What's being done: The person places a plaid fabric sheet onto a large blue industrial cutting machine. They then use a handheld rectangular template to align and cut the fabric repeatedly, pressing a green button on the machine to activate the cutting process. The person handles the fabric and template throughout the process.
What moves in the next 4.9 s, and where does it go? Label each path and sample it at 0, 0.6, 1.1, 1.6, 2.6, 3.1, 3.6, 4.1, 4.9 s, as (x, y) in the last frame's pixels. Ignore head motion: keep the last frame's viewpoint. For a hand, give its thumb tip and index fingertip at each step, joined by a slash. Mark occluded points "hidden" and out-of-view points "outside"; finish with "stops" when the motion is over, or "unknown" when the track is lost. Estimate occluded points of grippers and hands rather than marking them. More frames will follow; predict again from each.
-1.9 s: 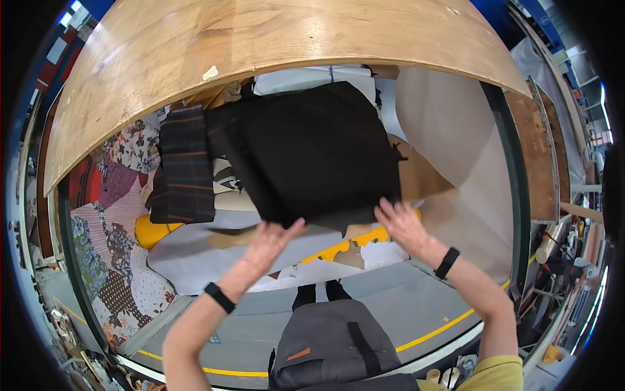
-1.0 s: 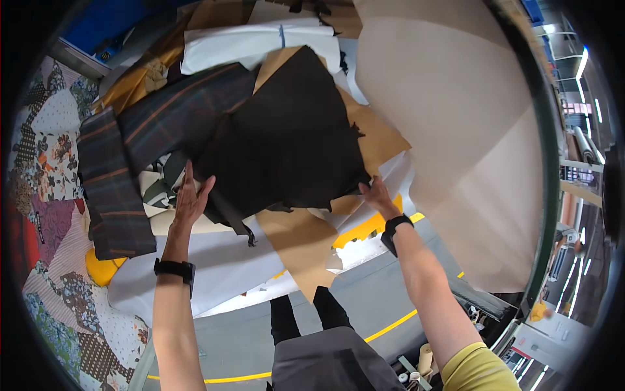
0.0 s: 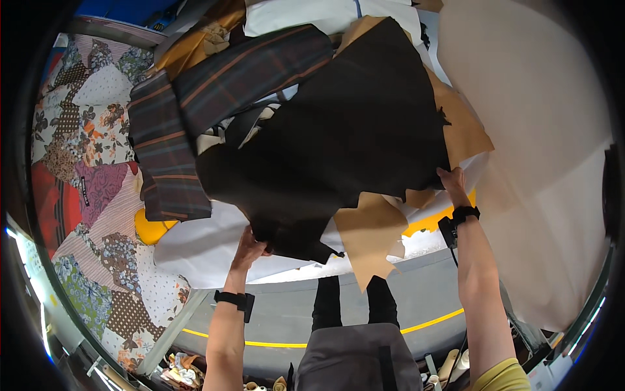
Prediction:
black leather hide: (332, 152) (357, 144) (348, 147) (349, 141) (337, 159) (335, 206) stops
left hand: (269, 241)/(263, 224) (250, 211)/(223, 202) (240, 198)/(203, 200) (239, 209)/(206, 205) (250, 213)/(218, 197) (210, 237)/(189, 206) (134, 386)/(88, 350) outside (433, 377)/(446, 362)
right hand: (438, 169)/(447, 172) (426, 190)/(436, 189) (435, 191)/(443, 195) (438, 181)/(435, 181) (425, 227)/(426, 226) (446, 202)/(452, 210) unknown

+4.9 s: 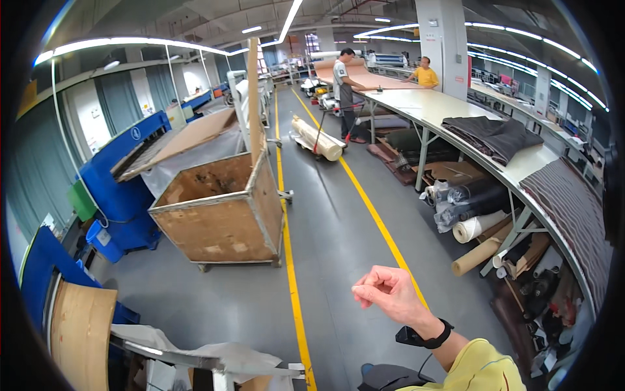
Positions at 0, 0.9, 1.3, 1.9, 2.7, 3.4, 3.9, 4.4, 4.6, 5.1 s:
large plywood board: (80, 332) (80, 332) (80, 332) (80, 332) (80, 332) (74, 346) (67, 347) (71, 353) (73, 354) (62, 335)
left hand: outside (274, 303)/(265, 297) (254, 268)/(242, 267) (196, 280)/(190, 289) (124, 302)/(133, 316) (147, 314)/(153, 328) (145, 312)/(157, 318) (138, 308)/(148, 313) (139, 306)/(150, 311) (133, 317)/(147, 322)
right hand: (356, 288)/(365, 296) (296, 138)/(280, 144) (251, 114)/(242, 119) (159, 148)/(151, 155) (94, 217)/(94, 220) (78, 275)/(80, 279) (76, 287)/(78, 288) unknown

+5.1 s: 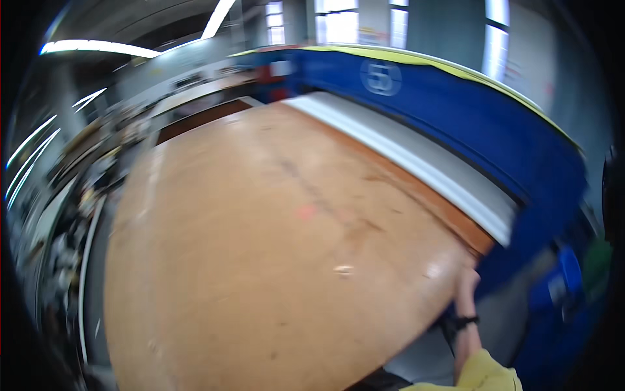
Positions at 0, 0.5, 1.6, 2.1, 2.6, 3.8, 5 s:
large plywood board: (259, 235) (311, 242) (330, 164) stops
white sheet with cardboard backing: (410, 152) (410, 152) (454, 196) (459, 190) (501, 262) stops
brown plaid fabric sheet: hidden hidden (511, 159) (511, 159) (483, 168) (442, 203) (537, 217)
left hand: outside (136, 345)/(127, 343) (387, 206)/(356, 194) (359, 205)/(335, 187) (352, 201)/(322, 186) (230, 336)/(241, 322) outside/(254, 369)
right hand: (468, 260)/(460, 271) (443, 290)/(430, 304) (477, 273)/(468, 287) (464, 276)/(463, 301) (487, 213)/(497, 213) (269, 359)/(265, 356) (378, 372)/(362, 360)

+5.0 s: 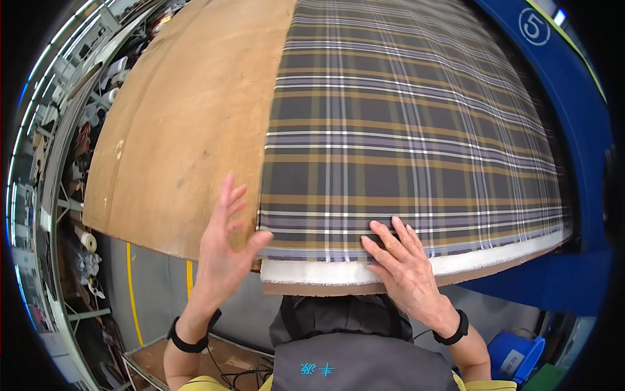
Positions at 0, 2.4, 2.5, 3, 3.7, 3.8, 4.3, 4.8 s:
left hand: (274, 238)/(239, 181) (253, 118)/(246, 96) (265, 111)/(257, 90) (339, 107)/(334, 79) (400, 127)/(399, 100) (405, 134)/(405, 105) (461, 286)/(466, 257) (489, 364)/(492, 358)
right hand: (370, 272)/(365, 242) (364, 234)/(368, 211) (365, 234)/(370, 215) (358, 226)/(363, 214) (412, 286)/(409, 264) (436, 294)/(431, 281) (426, 347)/(420, 346) (492, 371)/(488, 369)

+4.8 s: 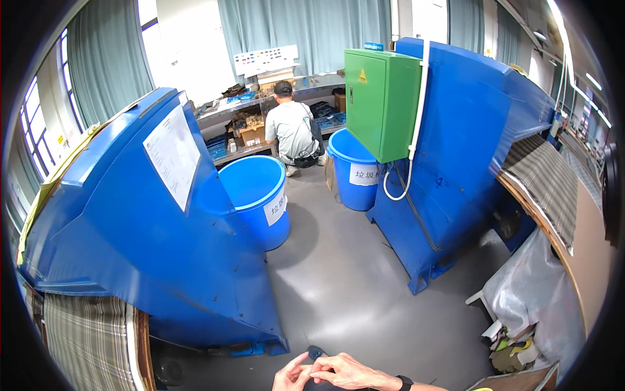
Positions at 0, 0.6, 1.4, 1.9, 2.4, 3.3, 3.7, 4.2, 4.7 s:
left hand: (309, 369)/(306, 354) (307, 268)/(306, 261) (311, 183)/(307, 183) (291, 163)/(289, 160) (273, 161)/(271, 159) (273, 139)/(270, 136) (266, 128)/(264, 127) (252, 122)/(250, 122) (247, 110)/(243, 112)
right hand: (314, 372)/(316, 373) (309, 262)/(307, 270) (314, 179)/(312, 188) (296, 154)/(291, 158) (274, 144)/(269, 146) (277, 119)/(277, 123) (269, 110)/(267, 116) (253, 109)/(256, 113) (245, 106)/(247, 111)

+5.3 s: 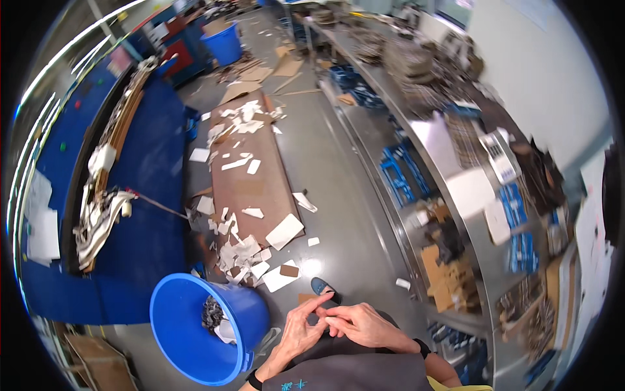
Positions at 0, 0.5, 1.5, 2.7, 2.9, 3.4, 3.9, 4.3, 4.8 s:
left hand: (326, 318)/(328, 293) (262, 245)/(260, 226) (236, 105)/(215, 91) (164, 103)/(153, 97) (159, 105)/(149, 99) (146, 112)/(140, 107) (136, 119)/(127, 111) (134, 115)/(121, 112) (123, 102)/(121, 114)
right hand: (329, 319)/(321, 313) (263, 242)/(255, 238) (212, 120)/(208, 119) (149, 101)/(154, 104) (146, 92)/(147, 98) (133, 103)/(136, 105) (121, 107)/(125, 112) (119, 106)/(122, 114) (120, 110)/(119, 114)

